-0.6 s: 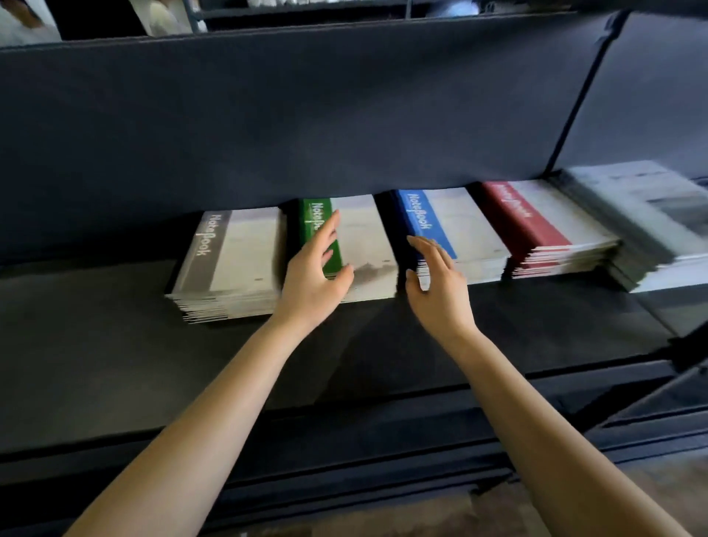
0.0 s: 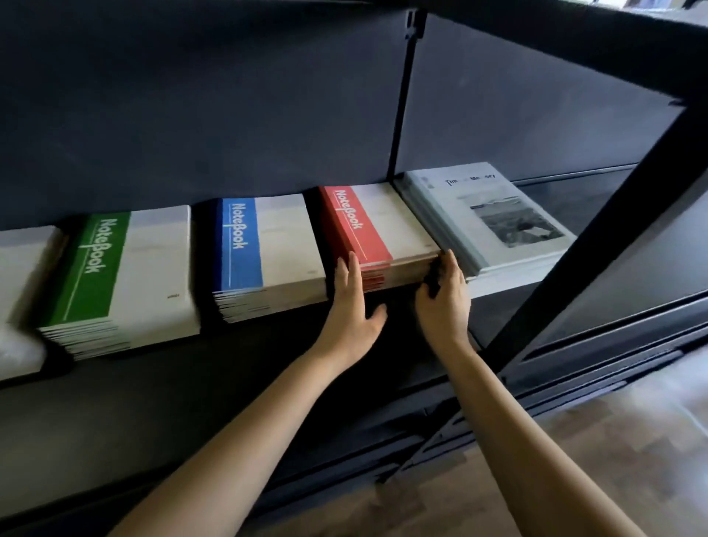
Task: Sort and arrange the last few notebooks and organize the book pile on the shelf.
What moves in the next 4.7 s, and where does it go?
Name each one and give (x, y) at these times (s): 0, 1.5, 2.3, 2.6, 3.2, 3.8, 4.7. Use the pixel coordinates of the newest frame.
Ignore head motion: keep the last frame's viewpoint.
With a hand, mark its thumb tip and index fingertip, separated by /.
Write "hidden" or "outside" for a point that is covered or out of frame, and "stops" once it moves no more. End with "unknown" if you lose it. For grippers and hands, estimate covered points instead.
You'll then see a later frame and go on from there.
left hand: (383, 300)/(349, 247) (356, 281)/(324, 248) (357, 269)/(330, 244) (367, 259)/(329, 230) (367, 263)/(327, 242) (400, 350)/(397, 307) (592, 415)/(616, 385)
right hand: (425, 287)/(446, 252) (407, 281)/(430, 254) (426, 260)/(423, 261) (435, 273)/(451, 241) (423, 286)/(439, 249) (443, 375)/(433, 344) (631, 431)/(623, 395)

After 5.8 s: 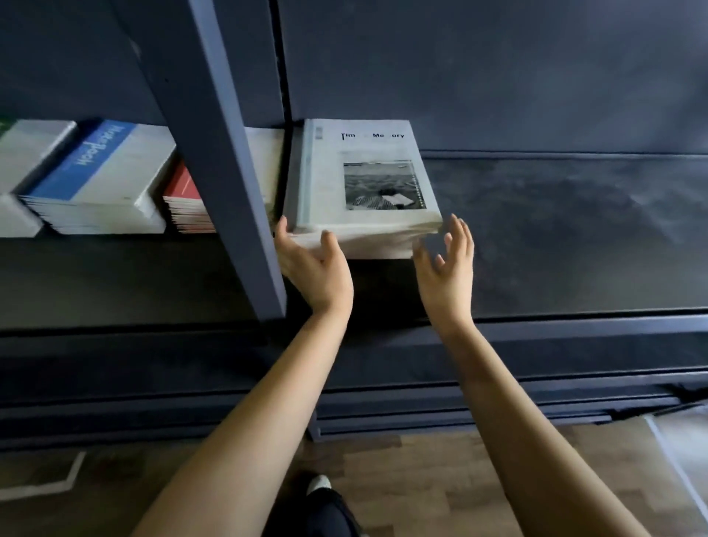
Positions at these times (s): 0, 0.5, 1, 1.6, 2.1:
left hand: (325, 228)/(285, 216) (317, 204)/(285, 213) (280, 220)/(264, 221) (279, 221)/(274, 226) (278, 219)/(268, 205)
right hand: (416, 244)/(450, 217) (392, 228)/(424, 192) (389, 222)/(413, 192) (377, 237)/(399, 197) (390, 234)/(414, 192)

